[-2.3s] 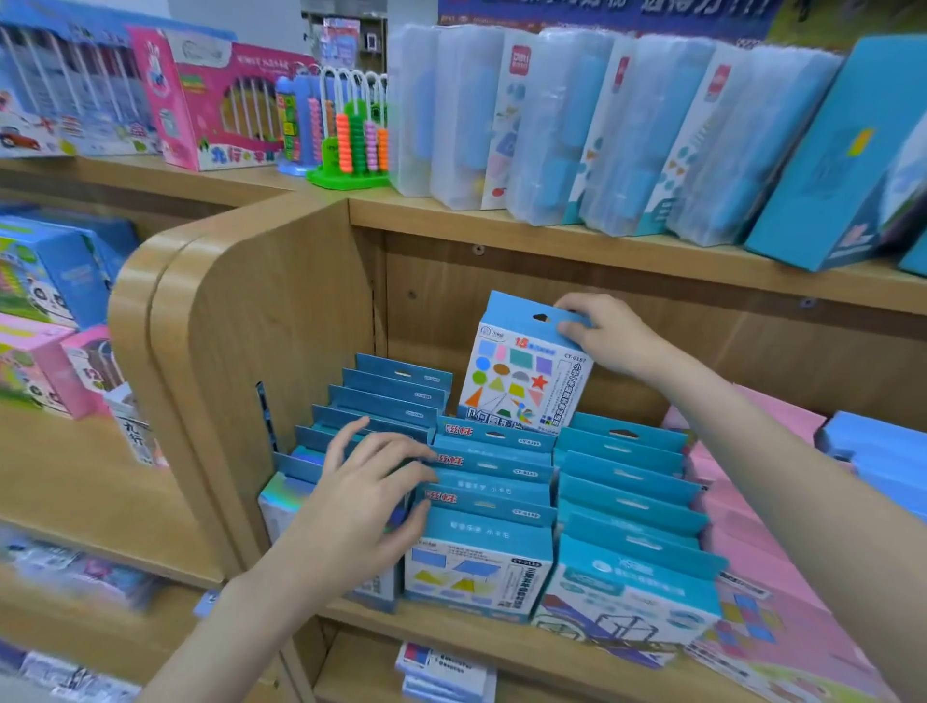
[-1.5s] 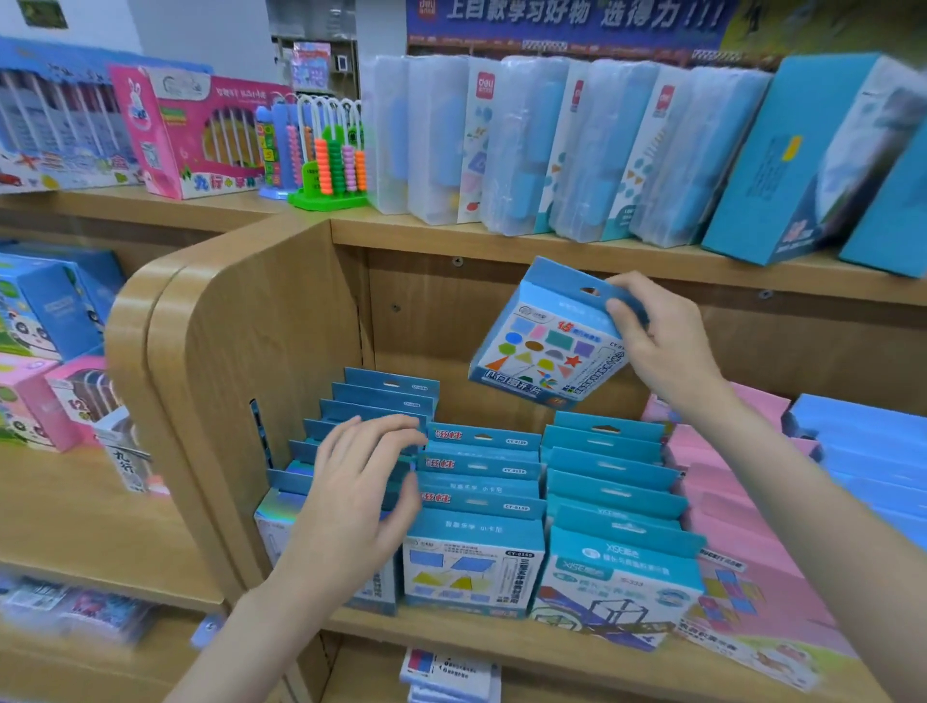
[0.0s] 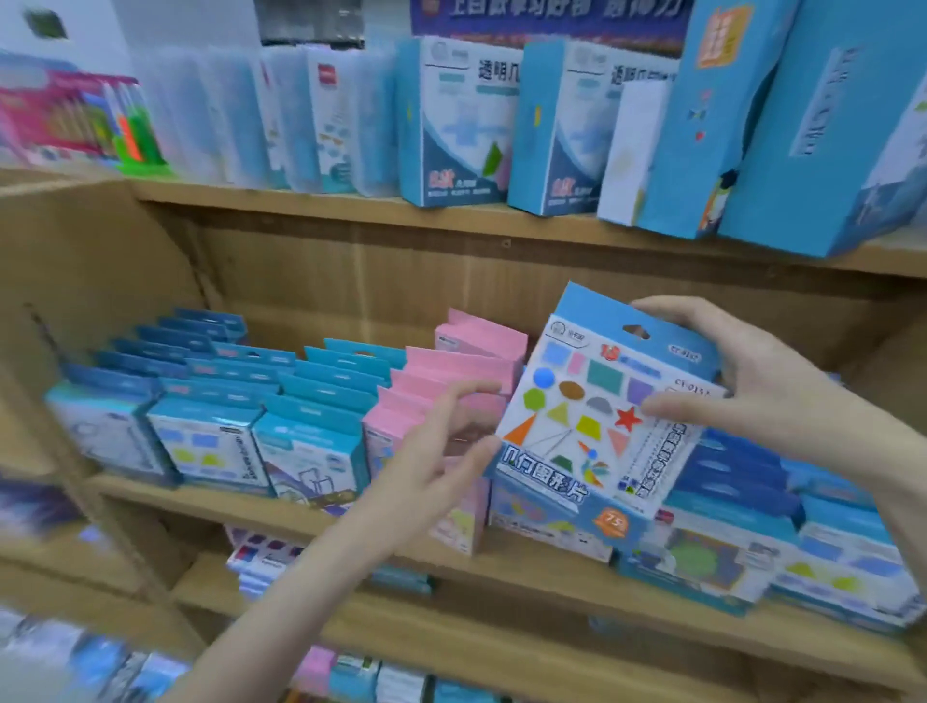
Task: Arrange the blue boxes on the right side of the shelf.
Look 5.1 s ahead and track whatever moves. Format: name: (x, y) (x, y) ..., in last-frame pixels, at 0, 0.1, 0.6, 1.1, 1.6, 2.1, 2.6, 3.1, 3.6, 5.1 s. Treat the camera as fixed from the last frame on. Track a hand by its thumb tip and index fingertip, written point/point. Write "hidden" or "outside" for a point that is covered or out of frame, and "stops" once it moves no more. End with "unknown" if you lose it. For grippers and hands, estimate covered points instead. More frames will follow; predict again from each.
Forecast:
blue box with colorful shapes: (605, 417) (505, 387) (223, 264) (261, 321) (238, 331) stops
teal box with yellow triangles: (211, 435) (211, 435) (211, 435) (211, 435) (211, 435) (206, 438) (170, 476) (191, 444) (194, 427) (178, 432)
teal box with yellow triangles: (232, 373) (232, 373) (232, 373) (232, 373) (232, 373) (232, 373) (232, 373) (232, 373) (232, 373) (207, 402)
left hand: (502, 439)/(506, 389) (423, 420)/(428, 376) (138, 365)/(170, 348) (162, 396)/(186, 389) (166, 392)/(171, 398) (147, 395)/(177, 378) (112, 395)/(145, 370) (121, 349)/(177, 351) (177, 408)/(198, 372) (166, 405)/(178, 379)
right hand: (635, 409)/(622, 317) (541, 385)/(529, 286) (265, 276)/(263, 224) (285, 327)/(282, 293) (271, 311)/(272, 304) (221, 398)/(244, 417) (193, 428)/(206, 434) (216, 397)/(243, 412) (229, 359)/(251, 369) (266, 309)/(258, 312)

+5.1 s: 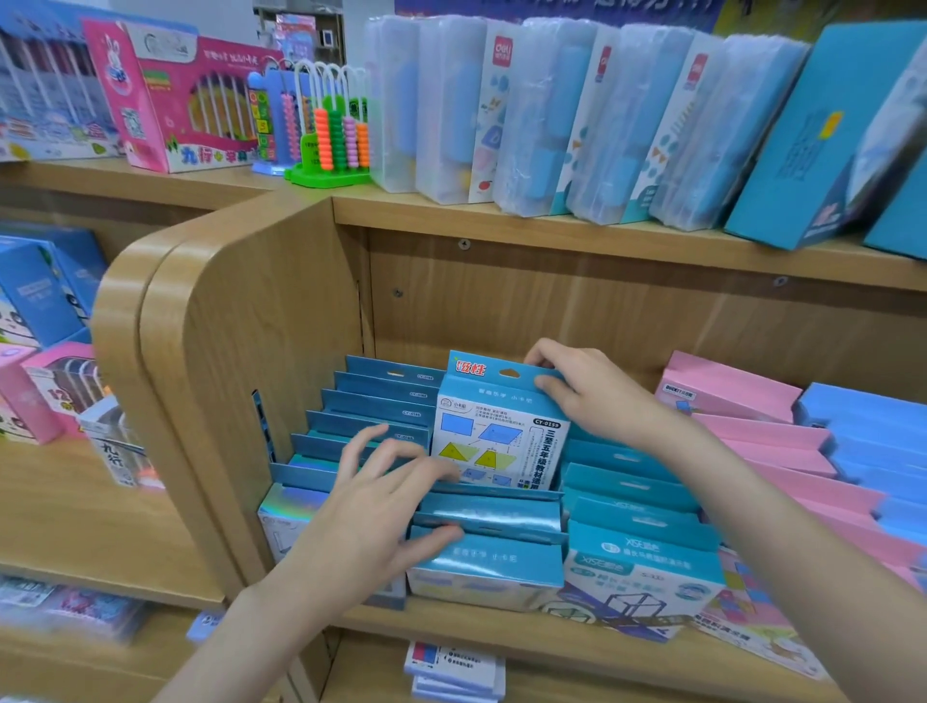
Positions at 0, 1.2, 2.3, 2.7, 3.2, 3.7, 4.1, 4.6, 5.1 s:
blue box with colorful shapes: (501, 403) (501, 403) (501, 403) (501, 403) (501, 403) (500, 403) (505, 405) (535, 356) (609, 311)
teal box with yellow triangles: (485, 562) (484, 573) (486, 554) (486, 583) (487, 551) (488, 560) (489, 560) (487, 557) (474, 544)
teal box with yellow triangles: (490, 507) (493, 512) (496, 469) (487, 502) (499, 482) stops
teal box with yellow triangles: (500, 428) (534, 361) (494, 423) (488, 423) (499, 437) (507, 439) stops
left hand: (466, 525)/(455, 480) (457, 536)/(454, 491) (458, 515)/(431, 479) (465, 572)/(457, 449) (459, 506)/(446, 486) (490, 527)/(474, 452) (500, 510)/(490, 422) (476, 507)/(474, 432) (439, 438)/(453, 404)
right hand: (528, 372)/(521, 377) (592, 302)/(580, 302) (523, 421)/(501, 394) (497, 471)/(498, 444) (519, 412)/(511, 399) (507, 440)/(501, 372) (540, 370)/(526, 374) (585, 308)/(576, 309) (700, 292)/(687, 284)

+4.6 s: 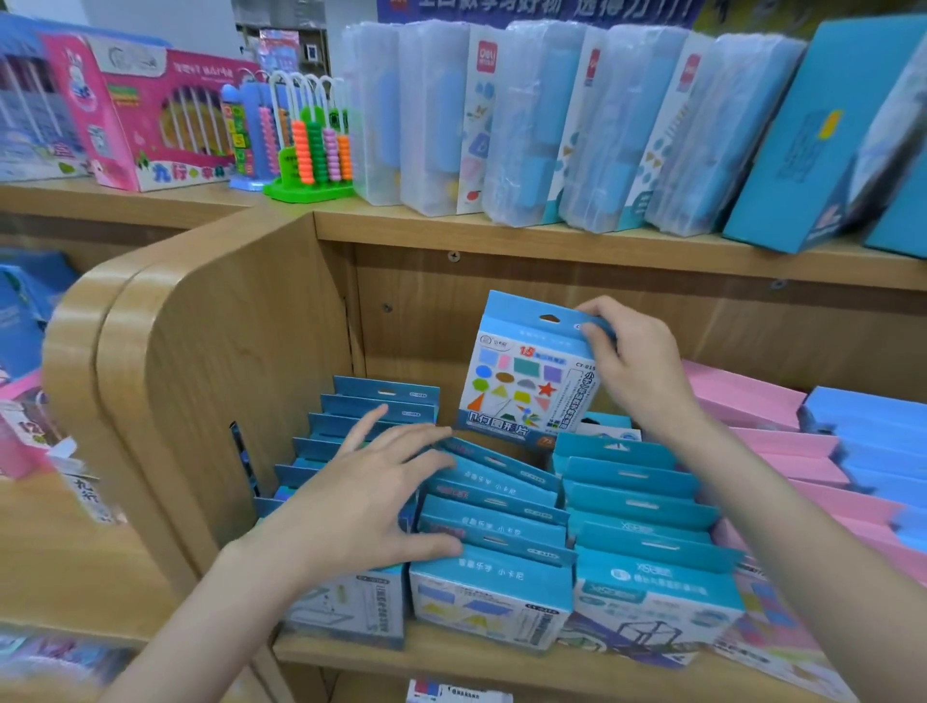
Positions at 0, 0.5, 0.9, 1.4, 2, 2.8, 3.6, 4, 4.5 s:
blue box with colorful shapes: (532, 371) (608, 324) outside outside outside outside (688, 406) (568, 336) (489, 404)
teal box with yellow triangles: (490, 590) (475, 576) (475, 576) (475, 576) (475, 576) (475, 576) (494, 612) (499, 650) (495, 594)
left hand: (476, 539)/(471, 454) (433, 467)/(447, 429) (735, 547)/(741, 476) outside outside (705, 655)/(673, 567) (474, 635)/(466, 549) (468, 638)/(464, 570) (458, 599)/(456, 540)
right hand: (582, 320)/(573, 320) (703, 301)/(688, 293) outside outside outside outside (741, 368)/(745, 364) (596, 325)/(601, 305) (494, 409)/(504, 392)

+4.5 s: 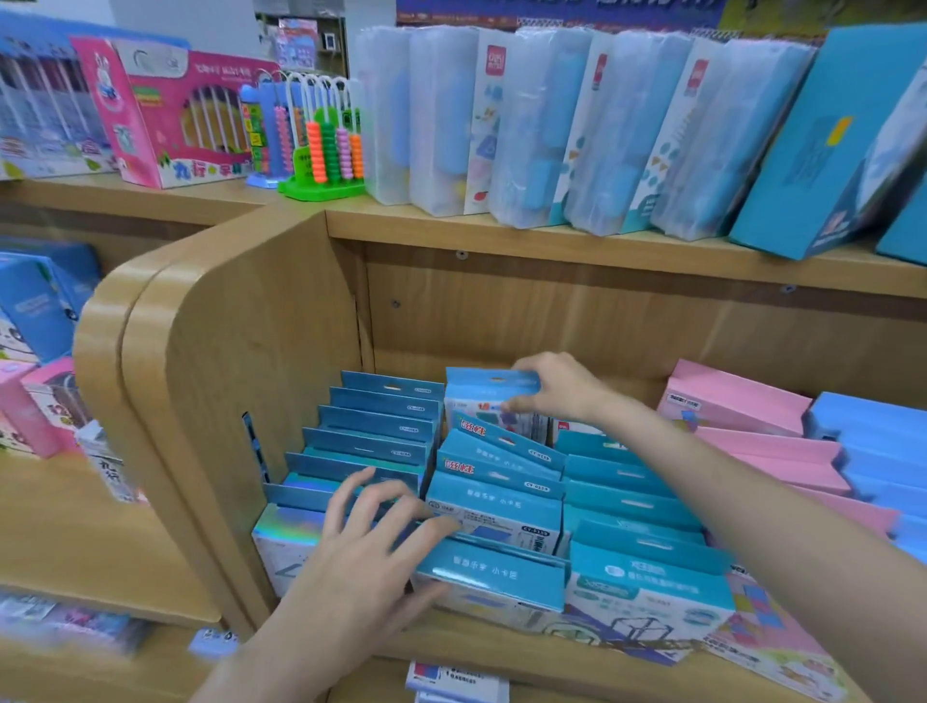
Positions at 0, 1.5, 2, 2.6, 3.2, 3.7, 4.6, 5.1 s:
blue box with colorful shapes: (492, 400) (498, 396) (498, 396) (498, 396) (498, 396) (502, 399) outside outside
teal box with yellow triangles: (490, 583) (484, 563) stops
teal box with yellow triangles: (503, 446) (521, 449) (511, 446) (499, 414) (498, 433) stops
teal box with cube frame picture: (645, 602) (645, 602) (645, 602) (645, 602) (645, 602) (645, 602) (638, 672) hidden
teal and white box with red logo: (587, 435) (617, 417) (624, 405) (631, 394) stops
left hand: (454, 586)/(455, 530) (525, 473)/(530, 406) (451, 455)/(468, 444) (447, 450)/(458, 452) (444, 431)/(454, 416) (414, 419)/(428, 423) (780, 573)/(787, 499) (721, 598)/(744, 527)
right hand: (498, 405)/(507, 389) (603, 441)/(613, 416) (529, 428)/(540, 418) (513, 372)/(511, 379) (512, 429)/(512, 428) (533, 403)/(524, 382) outside outside

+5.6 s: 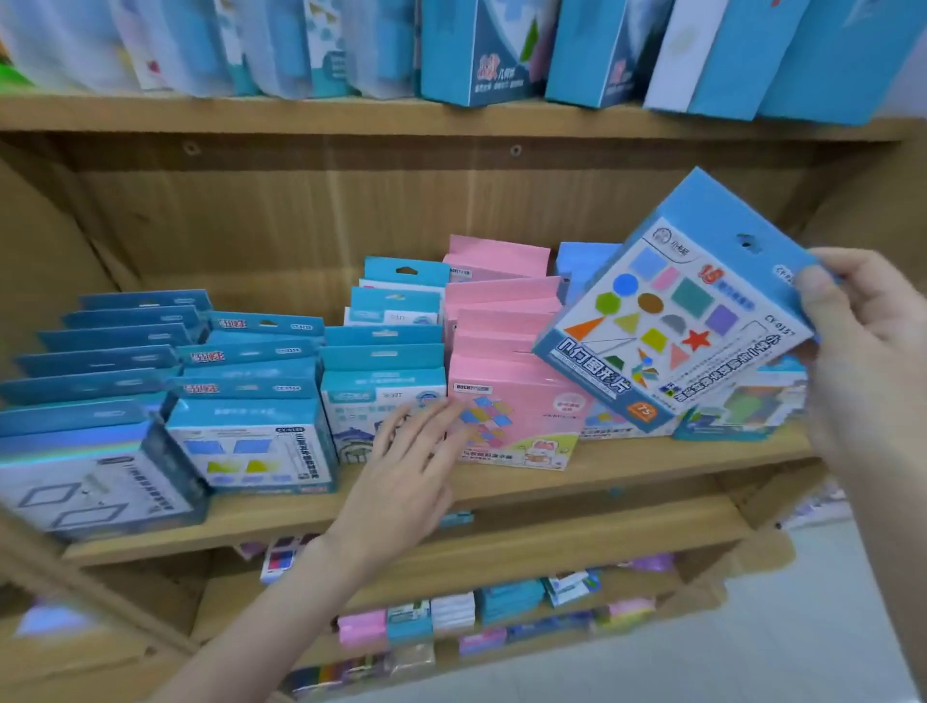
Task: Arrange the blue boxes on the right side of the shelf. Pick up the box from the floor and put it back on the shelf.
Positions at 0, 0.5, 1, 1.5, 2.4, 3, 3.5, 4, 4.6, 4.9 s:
blue box with colorful shapes: (675, 307) outside outside outside (867, 371) outside hidden hidden hidden hidden
teal box with yellow triangles: hidden outside (922, 363) outside (901, 437) (861, 461) (396, 509) (228, 478) hidden hidden
left hand: (436, 472)/(467, 424) (688, 423)/(714, 385) (845, 349)/(838, 310) (890, 399)/(856, 394) (827, 385)/(820, 392) (809, 405)/(786, 421) (239, 558)/(253, 528) (244, 570)/(249, 504) outside outside
right hand: (804, 252)/(790, 259) outside outside outside (919, 350)/(905, 329) (898, 428)/(855, 329) (418, 491)/(412, 421) (277, 474)/(271, 396) outside outside

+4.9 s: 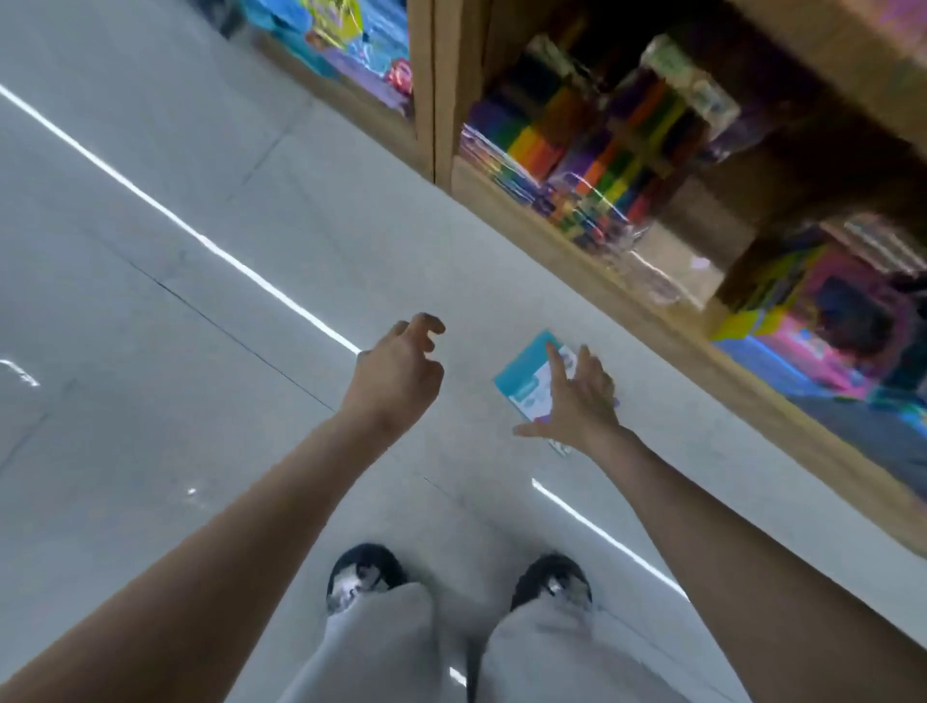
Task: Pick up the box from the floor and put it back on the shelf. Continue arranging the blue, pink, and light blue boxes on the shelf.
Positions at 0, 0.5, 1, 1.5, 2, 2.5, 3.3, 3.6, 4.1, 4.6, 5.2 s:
teal box with cube frame picture: (543, 386) (569, 418) hidden hidden hidden hidden hidden hidden hidden hidden hidden
left hand: (419, 363)/(437, 326) (518, 355)/(478, 370) unknown
right hand: (511, 426)/(554, 340) (514, 496)/(637, 295) unknown

